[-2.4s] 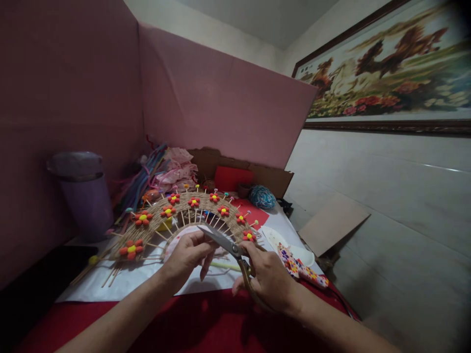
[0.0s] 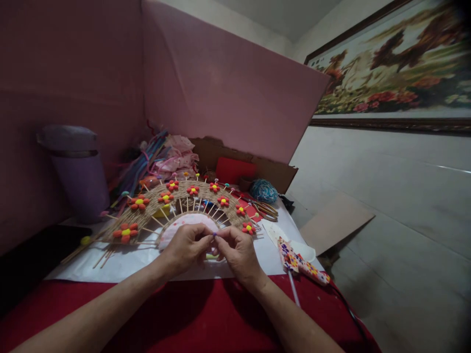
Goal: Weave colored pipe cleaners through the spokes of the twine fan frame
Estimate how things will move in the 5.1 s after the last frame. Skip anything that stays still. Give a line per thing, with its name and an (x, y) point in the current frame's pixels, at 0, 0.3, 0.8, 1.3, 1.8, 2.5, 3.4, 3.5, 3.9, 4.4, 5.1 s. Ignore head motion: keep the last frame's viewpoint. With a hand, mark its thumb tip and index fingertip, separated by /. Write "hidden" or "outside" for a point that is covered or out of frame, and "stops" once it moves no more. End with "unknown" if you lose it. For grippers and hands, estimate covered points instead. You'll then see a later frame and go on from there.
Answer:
left hand: (219, 238)/(216, 248) (217, 241)/(211, 249) (222, 232)/(214, 242) (220, 233)/(218, 239) (221, 236)/(216, 243) (215, 237)/(212, 247) (210, 239)/(205, 253) (210, 240)/(206, 254) (210, 245)/(206, 256) (212, 246)/(209, 255) (215, 239)/(209, 250)
right hand: (215, 237)/(215, 240) (215, 240)/(215, 244) (218, 230)/(218, 234) (218, 233)/(219, 235) (218, 236)/(219, 240) (218, 238)/(213, 240) (216, 244)/(212, 249) (216, 246)/(212, 252) (218, 247)/(220, 257) (219, 246)/(221, 255) (220, 240)/(219, 250)

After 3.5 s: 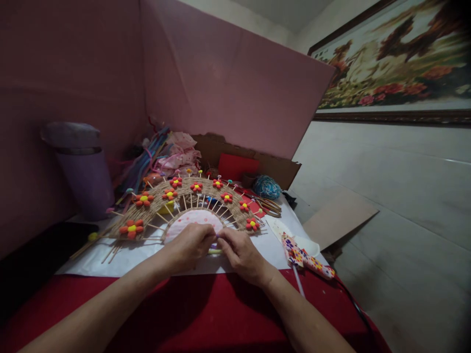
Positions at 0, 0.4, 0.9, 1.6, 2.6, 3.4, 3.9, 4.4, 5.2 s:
left hand: (215, 236)/(211, 249) (215, 240)/(211, 251) (217, 241)/(214, 250) (219, 234)/(214, 245) (220, 237)/(213, 247) (221, 241)/(214, 250) (222, 231)/(216, 246) (215, 241)/(211, 250) (224, 230)/(222, 238)
right hand: (221, 241)/(217, 247) (223, 242)/(225, 251) (224, 241)/(226, 249) (224, 235)/(224, 245) (223, 237)/(223, 248) (224, 242)/(225, 251) (226, 235)/(223, 243) (224, 242)/(222, 250) (226, 235)/(227, 244)

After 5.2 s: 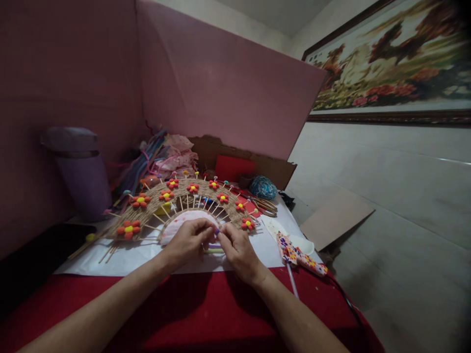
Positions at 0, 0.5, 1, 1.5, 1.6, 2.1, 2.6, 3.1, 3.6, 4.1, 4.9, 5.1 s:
floral-patterned hot glue gun: (295, 255) (295, 255) (295, 255) (295, 255) (295, 255) (295, 255) (295, 255) (294, 253) (293, 250) (295, 247) (312, 228) (334, 214)
left hand: (218, 229)/(216, 237) (222, 233)/(216, 239) (222, 231)/(217, 240) (222, 235)/(218, 241) (221, 236)/(217, 241) (221, 232)/(217, 238) (221, 232)/(217, 235) (226, 237)/(219, 238) (253, 249)/(256, 253) (274, 244)/(278, 243) (274, 249)/(279, 249) (273, 250)/(278, 250)
right hand: (220, 234)/(221, 242) (218, 235)/(217, 244) (219, 234)/(220, 244) (219, 236)/(218, 244) (218, 237)/(218, 245) (220, 234)/(219, 243) (243, 229)/(241, 235) (298, 265)/(294, 251) (298, 259)/(294, 250) (300, 255)/(295, 250) (310, 233)/(301, 237) (332, 221)/(318, 220)

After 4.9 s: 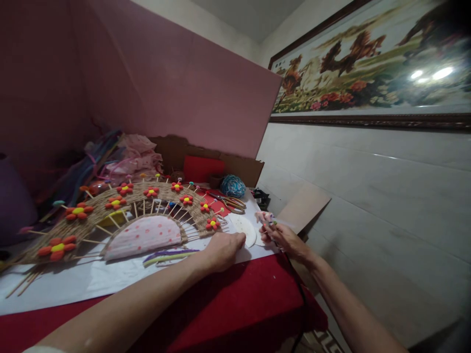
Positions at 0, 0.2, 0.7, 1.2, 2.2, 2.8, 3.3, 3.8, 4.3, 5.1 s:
short purple pipe cleaner: hidden hidden (211, 238) (187, 235) stops
floral-patterned hot glue gun: (268, 224) (282, 209) (258, 231) (211, 254) (210, 256) (210, 256) (210, 256) (210, 256) (210, 255) (212, 253)
left hand: (237, 248)/(241, 247) (235, 249)/(241, 248) (214, 237)/(210, 237) (188, 237)/(188, 233) (189, 236)/(188, 238) stops
right hand: (267, 228)/(261, 233) (281, 215)/(273, 215) (254, 239)/(245, 240) (202, 266)/(196, 272) (202, 264)/(196, 278) (202, 265)/(197, 283) (200, 267)/(198, 287) (201, 266)/(198, 287) (201, 265)/(198, 283) (201, 264)/(198, 280)

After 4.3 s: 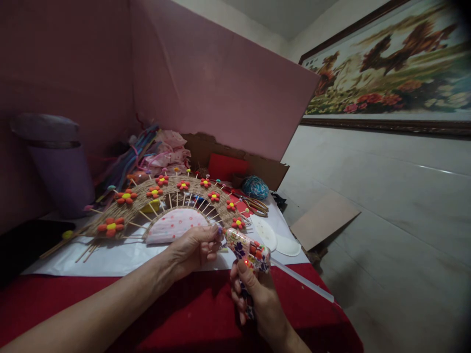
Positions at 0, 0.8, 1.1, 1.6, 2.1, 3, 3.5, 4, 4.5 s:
floral-patterned hot glue gun: (249, 252) (254, 250) (250, 248) (250, 246) (281, 231) (279, 249) (283, 253) stops
right hand: (240, 261)/(232, 277) (240, 259)/(233, 274) (238, 257)/(232, 274) (239, 255)/(234, 273) (269, 242)/(259, 243) (277, 235)/(272, 237) (223, 247)/(224, 229) (222, 239)/(222, 231) (224, 236)/(225, 233)

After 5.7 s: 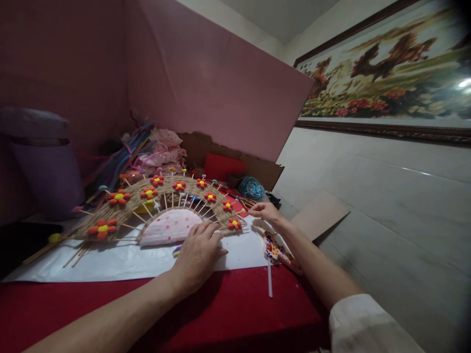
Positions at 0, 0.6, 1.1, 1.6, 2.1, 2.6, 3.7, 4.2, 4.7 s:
short purple pipe cleaner: (249, 212) (249, 223) stops
left hand: (224, 250)/(227, 242) (224, 250)/(221, 244) (225, 251)/(221, 245) (223, 250)/(218, 242) stops
right hand: (247, 212)/(252, 213) (247, 223)/(251, 224) (247, 223)/(251, 226) (247, 221)/(253, 226) (245, 222)/(252, 227) (244, 222)/(250, 226) (250, 225)/(249, 226) stops

